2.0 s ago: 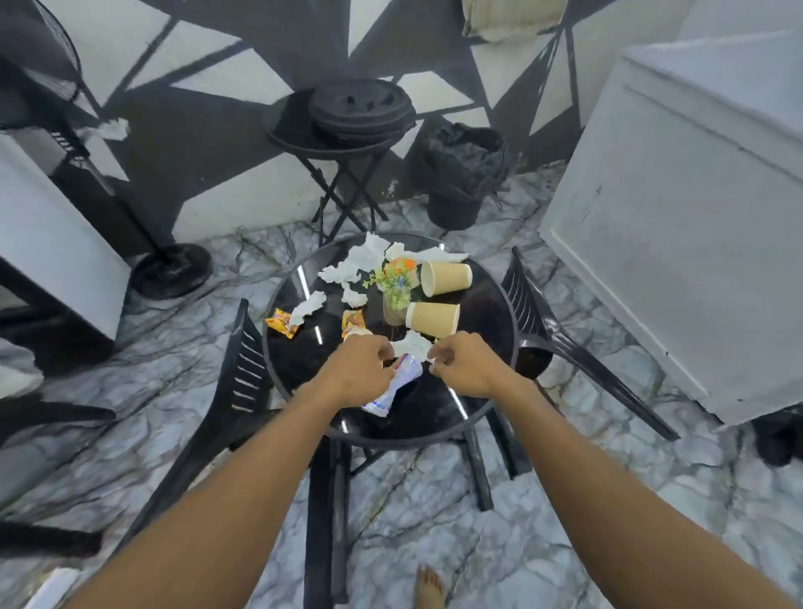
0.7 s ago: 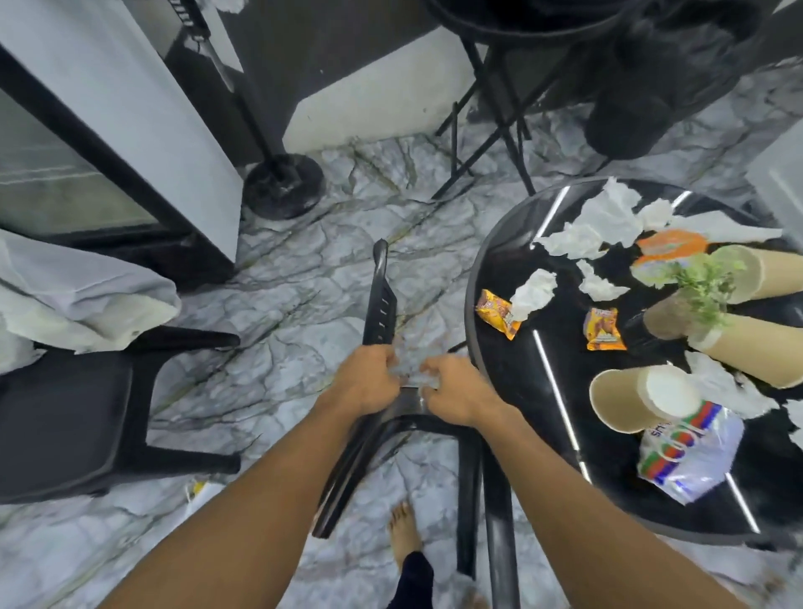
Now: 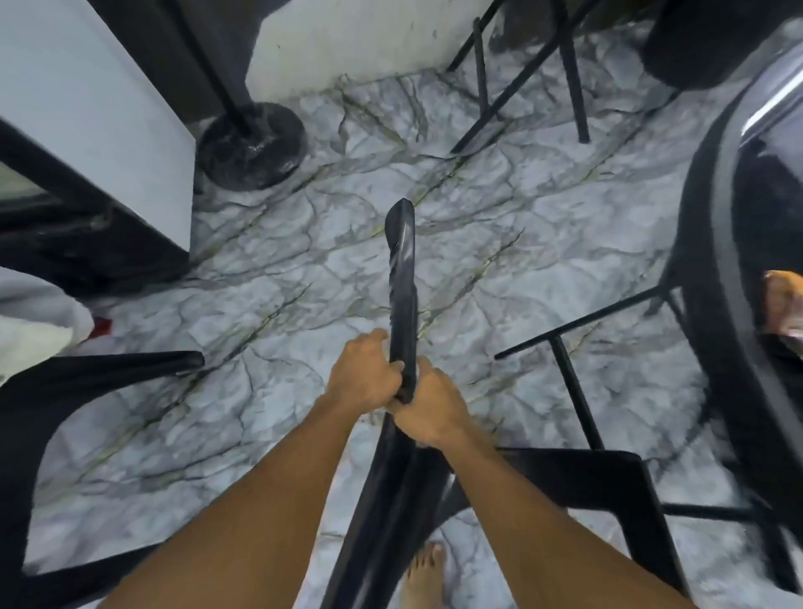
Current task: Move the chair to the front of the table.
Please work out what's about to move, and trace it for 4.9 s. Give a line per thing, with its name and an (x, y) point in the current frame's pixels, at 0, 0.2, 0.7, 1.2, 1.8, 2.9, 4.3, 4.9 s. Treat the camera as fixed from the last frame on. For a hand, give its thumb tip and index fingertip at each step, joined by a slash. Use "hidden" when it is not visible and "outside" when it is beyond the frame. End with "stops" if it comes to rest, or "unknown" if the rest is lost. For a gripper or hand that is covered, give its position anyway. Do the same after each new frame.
black plastic chair: (424, 475) (421, 466) (421, 468) (406, 513) outside hidden hidden hidden
left hand: (399, 361)/(384, 333) (411, 334)/(394, 308) (420, 330)/(402, 303) (393, 318)/(363, 279) (289, 541)/(236, 466) unknown
right hand: (379, 399)/(402, 373) (368, 379)/(402, 344) (383, 385)/(398, 362) (334, 408)/(361, 372) outside/(232, 548) unknown

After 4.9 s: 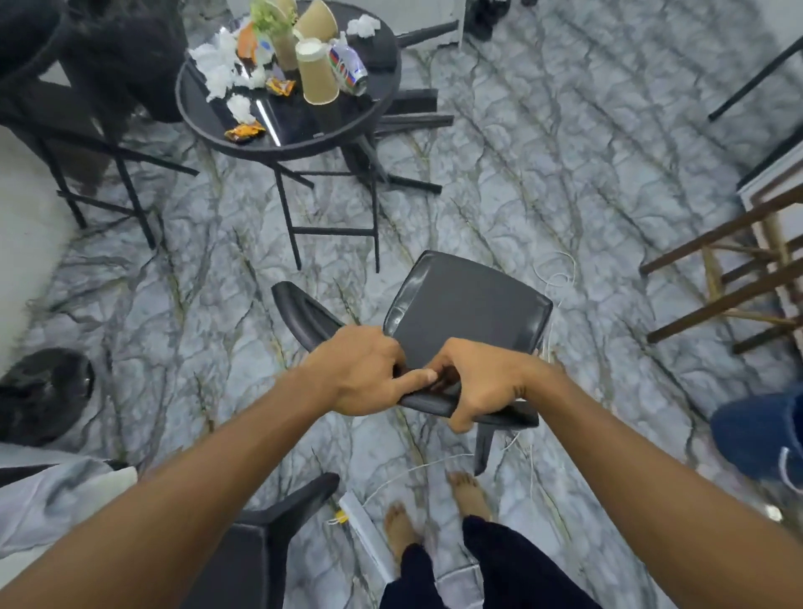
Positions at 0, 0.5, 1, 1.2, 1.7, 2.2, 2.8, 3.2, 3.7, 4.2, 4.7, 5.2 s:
black plastic chair: (445, 333) (471, 375) (467, 379) (459, 385) (392, 339) (363, 317) (364, 308) (325, 291) (316, 245) (278, 248) (259, 258) (222, 252)
left hand: (436, 370)/(383, 384) (426, 373)/(375, 376) (426, 403)/(398, 388) (390, 393)/(398, 387) (323, 354)/(328, 348) (364, 341)/(327, 337) (338, 332)/(304, 344) (344, 303)/(314, 331) (303, 230)/(275, 260) (264, 260)/(266, 269) (227, 264)/(197, 271) (200, 262)/(193, 281)
right hand: (455, 425)/(439, 410) (441, 410)/(457, 434) (473, 483)/(486, 458) (496, 451)/(486, 443) (430, 368)/(427, 363) (371, 336)/(393, 327) (348, 327)/(393, 329) (355, 289)/(385, 286) (325, 219)/(360, 228) (281, 255)/(292, 249) (238, 274)/(288, 279) (192, 278)/(245, 280)

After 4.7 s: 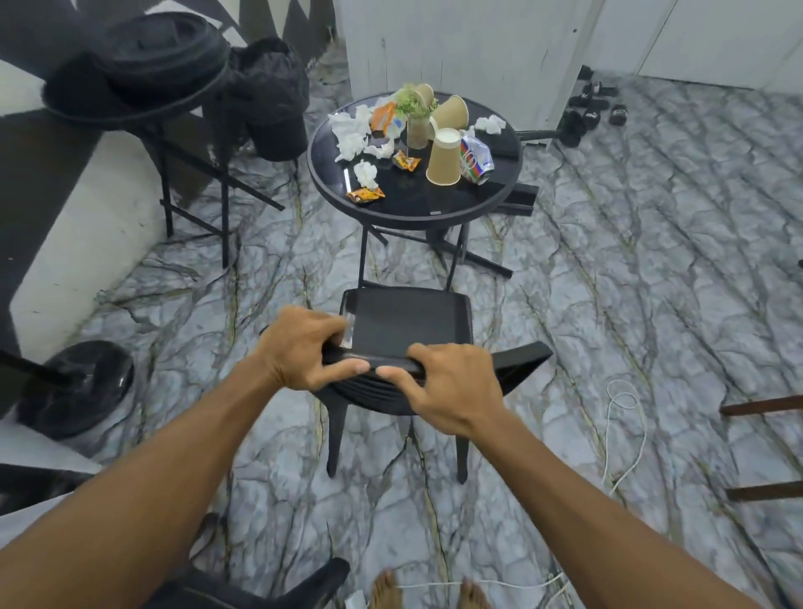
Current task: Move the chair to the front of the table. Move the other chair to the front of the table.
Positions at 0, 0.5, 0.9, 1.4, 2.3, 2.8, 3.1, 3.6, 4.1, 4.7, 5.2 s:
black plastic chair: (401, 349) (358, 329) (333, 324) (339, 316) (344, 350) stops
black plastic chair: (518, 195) (518, 195) (518, 195) (518, 195) (518, 195) (518, 195) (518, 195) (518, 195) (518, 195) (518, 195) (454, 168)
left hand: (370, 350)/(328, 344) (336, 337)/(313, 349) (295, 316)/(276, 337) (311, 285)/(288, 295) (521, 333)/(518, 329) (632, 254)/(622, 251) (644, 178)/(634, 179) (614, 101)/(604, 105) (569, 58)/(558, 65) (511, 48)/(505, 52) (467, 57)/(460, 65)
right hand: (383, 366)/(423, 378) (328, 355)/(368, 362) (308, 335)/(359, 343) (323, 303)/(372, 324) (572, 344)/(583, 350) (688, 249)/(684, 254) (682, 181)/(678, 185) (641, 89)/(634, 95) (580, 43)/(574, 50) (508, 44)/(500, 52) (455, 51)/(447, 59)

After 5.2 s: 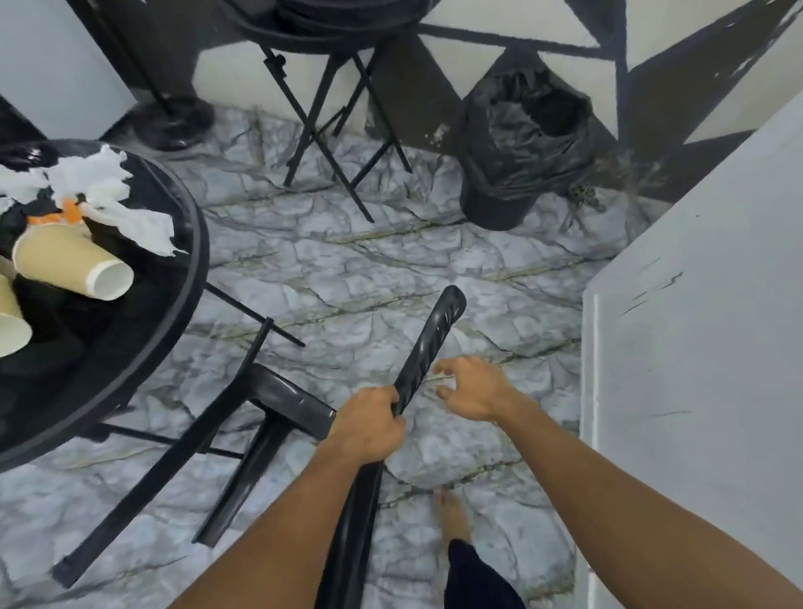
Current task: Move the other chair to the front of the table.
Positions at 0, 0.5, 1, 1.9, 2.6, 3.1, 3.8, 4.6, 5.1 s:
black plastic chair: (329, 427) (325, 443) (323, 453) (302, 469) (266, 485) (244, 517) outside (234, 565) (231, 591)
left hand: (400, 413)/(398, 401) (427, 327)/(421, 323) (441, 312)/(436, 313) (422, 335)/(412, 326) (350, 377)/(342, 349) (296, 508)/(318, 487) outside outside outside
right hand: (438, 384)/(437, 372) (433, 319)/(432, 313) (433, 309)/(436, 305) (420, 318)/(422, 311) (337, 366)/(342, 336) (304, 454)/(323, 467) outside outside outside

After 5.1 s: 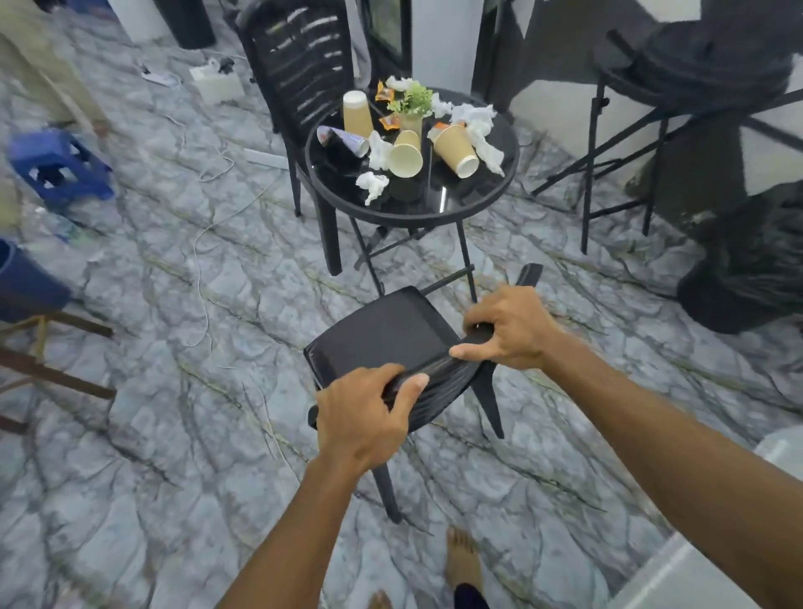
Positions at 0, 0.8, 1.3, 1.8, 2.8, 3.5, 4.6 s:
black plastic chair: (408, 358) (469, 419) (498, 443) (509, 359) (507, 436) (516, 433) (571, 343)
left hand: (417, 373)/(402, 389) (525, 466)/(506, 476) (544, 477)/(498, 488) (528, 320)/(478, 355) (551, 473)/(507, 480) (553, 451)/(480, 479) (584, 354)/(526, 360)
right hand: (447, 338)/(483, 336) (517, 468)/(565, 443) (549, 470)/(589, 464) (545, 328)/(569, 337) (569, 462)/(568, 459) (567, 464)/(600, 435) (632, 370)/(654, 374)

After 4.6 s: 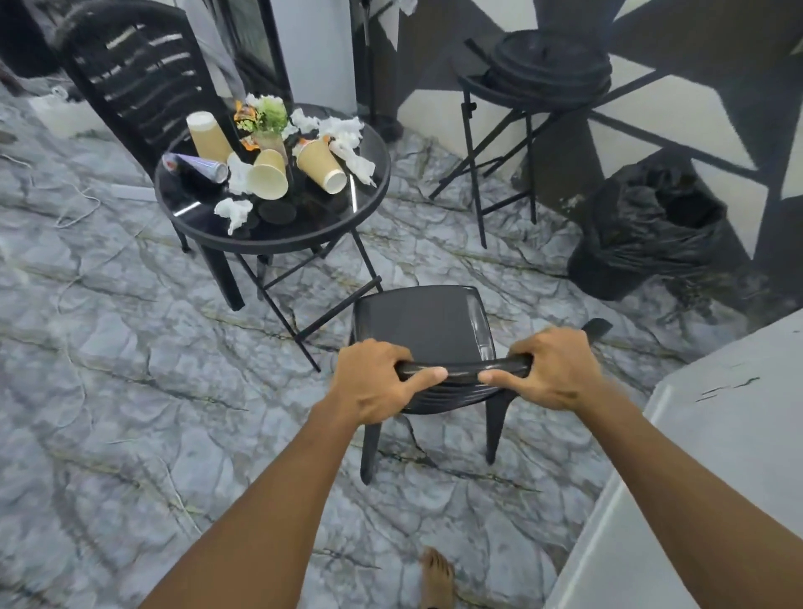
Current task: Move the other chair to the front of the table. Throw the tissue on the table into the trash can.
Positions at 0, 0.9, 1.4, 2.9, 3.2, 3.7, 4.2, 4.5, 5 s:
black plastic chair: (433, 354) (404, 330) (411, 330) (404, 325) (408, 330) (408, 335) (419, 350) stops
left hand: (441, 366)/(395, 380) (442, 318)/(387, 348) (475, 308)/(419, 335) (469, 309)/(414, 338) (480, 319)/(450, 348) (464, 311)/(448, 319) (368, 265)/(361, 261) (391, 211)/(382, 203) (406, 163)/(399, 161)
right hand: (485, 374)/(520, 368) (468, 301)/(508, 290) (500, 295)/(527, 279) (489, 286)/(508, 285) (498, 305)/(511, 304) (467, 300)/(487, 311) (398, 244)/(408, 249) (426, 191)/(425, 192) (431, 150)/(425, 154)

